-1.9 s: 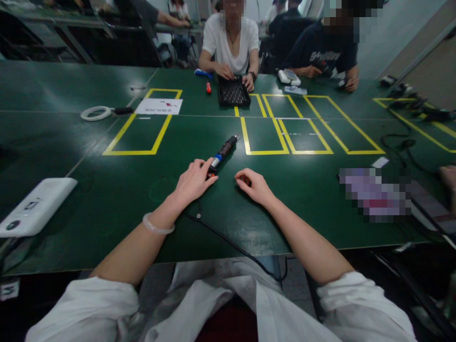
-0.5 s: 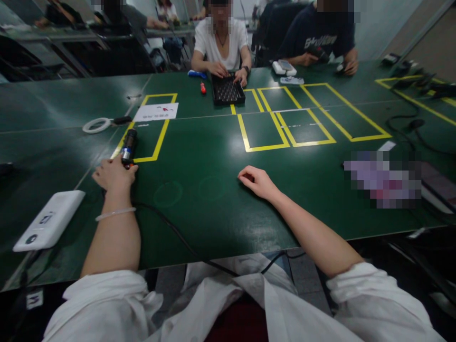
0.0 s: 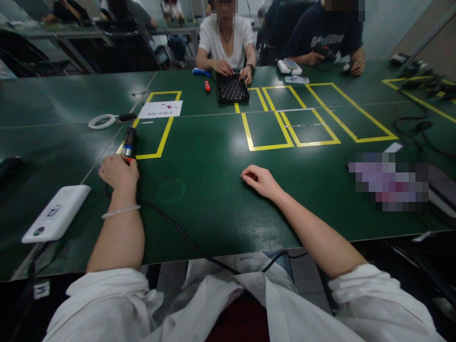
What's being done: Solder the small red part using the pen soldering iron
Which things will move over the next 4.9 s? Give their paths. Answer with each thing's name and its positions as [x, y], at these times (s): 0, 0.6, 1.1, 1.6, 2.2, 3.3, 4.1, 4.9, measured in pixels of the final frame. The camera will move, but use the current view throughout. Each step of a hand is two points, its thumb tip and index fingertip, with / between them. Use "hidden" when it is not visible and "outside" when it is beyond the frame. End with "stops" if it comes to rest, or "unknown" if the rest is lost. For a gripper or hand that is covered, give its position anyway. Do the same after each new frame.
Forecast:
black and blue corded pen tool: [130, 147] [130, 150] [130, 150] [130, 150] [130, 150] hidden [228, 155] [239, 162]
small red part: [127, 161] [234, 177] stops
left hand: [136, 160]/[124, 160] [235, 178]/[232, 176] [235, 178]/[234, 182] [238, 185]/[235, 180] [235, 185]/[233, 176] unknown
right hand: [243, 177]/[243, 179] [239, 183]/[237, 177] stops

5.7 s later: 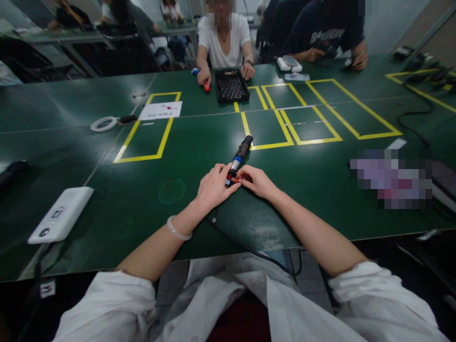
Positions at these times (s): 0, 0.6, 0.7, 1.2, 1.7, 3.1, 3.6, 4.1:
black and blue corded pen tool: [239, 159] [216, 150] [202, 148] [144, 146] [131, 149] stops
small red part: [234, 179] hidden hidden hidden [131, 163] [233, 182] stops
left hand: [238, 183]/[233, 165] [213, 173]/[209, 155] [202, 168]/[196, 153] [153, 164]/[137, 153] [139, 165]/[129, 165] [234, 183]/[233, 182] stops

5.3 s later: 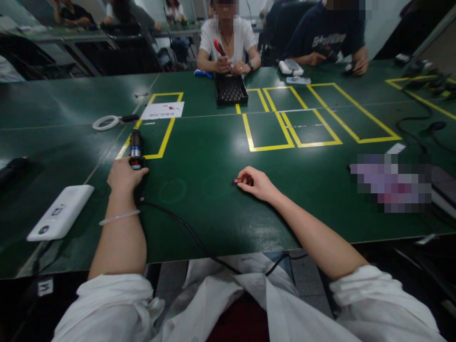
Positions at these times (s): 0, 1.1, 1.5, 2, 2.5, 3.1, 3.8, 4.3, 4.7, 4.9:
black and blue corded pen tool: [136, 149] [235, 161] [237, 163] [238, 161] [234, 158] [164, 146] [154, 149] [144, 151] stops
small red part: [237, 181] [238, 180] [235, 181] [234, 181] [225, 179] hidden hidden [229, 176] [235, 184] [236, 182]
left hand: [150, 168]/[135, 160] [231, 188]/[230, 167] [232, 189]/[233, 168] [237, 188]/[233, 167] [228, 182]/[228, 162] [169, 163]/[157, 151] unknown

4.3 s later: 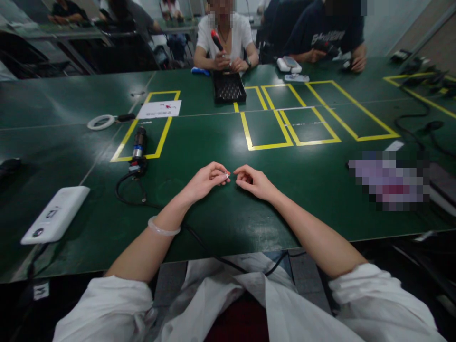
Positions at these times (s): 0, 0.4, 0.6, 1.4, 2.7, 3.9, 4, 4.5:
black and blue corded pen tool: [139, 151] [139, 151] [139, 151] [139, 151] [138, 146] [236, 158] stops
small red part: [227, 176] [233, 183] [234, 182] [234, 181] stops
left hand: [229, 177]/[228, 172] [234, 181]/[232, 180] [235, 182]/[233, 181] [235, 184]/[232, 181] [152, 163]/[139, 157] [233, 184]/[231, 163] stops

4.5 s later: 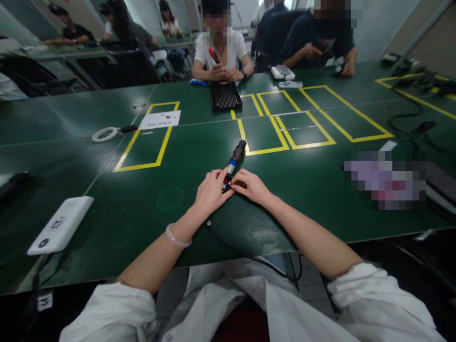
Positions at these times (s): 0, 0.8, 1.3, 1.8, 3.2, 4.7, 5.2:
black and blue corded pen tool: [234, 162] [209, 156] [146, 156] [139, 157] [137, 162] [137, 162] [138, 156]
small red part: [230, 183] hidden hidden [138, 175] [234, 184] stops
left hand: [232, 189]/[230, 169] [206, 176]/[201, 161] [151, 172]/[139, 162] [146, 176]/[136, 174] [234, 187]/[234, 183] [231, 186]/[232, 184] [161, 163]/[147, 156]

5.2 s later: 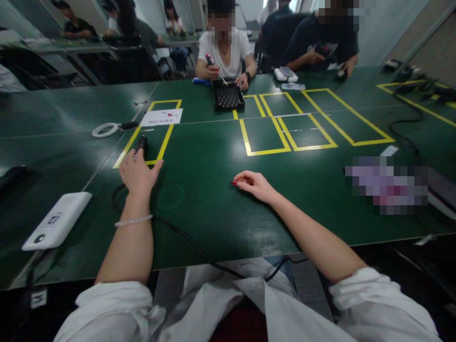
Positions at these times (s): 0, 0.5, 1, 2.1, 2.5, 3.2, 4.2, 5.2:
black and blue corded pen tool: [140, 152] [137, 156] [173, 154] [233, 164] [233, 165] [172, 151] [126, 156] [127, 160]
small red part: [234, 182] [234, 182] [235, 181] [232, 186] [232, 184] hidden [125, 170] [234, 184]
left hand: [162, 160]/[148, 153] [148, 169]/[134, 166] [181, 172]/[173, 162] [235, 191]/[231, 169] [234, 186]/[230, 169] [178, 167]/[166, 159] [166, 165]/[161, 160] [233, 182]/[233, 185]

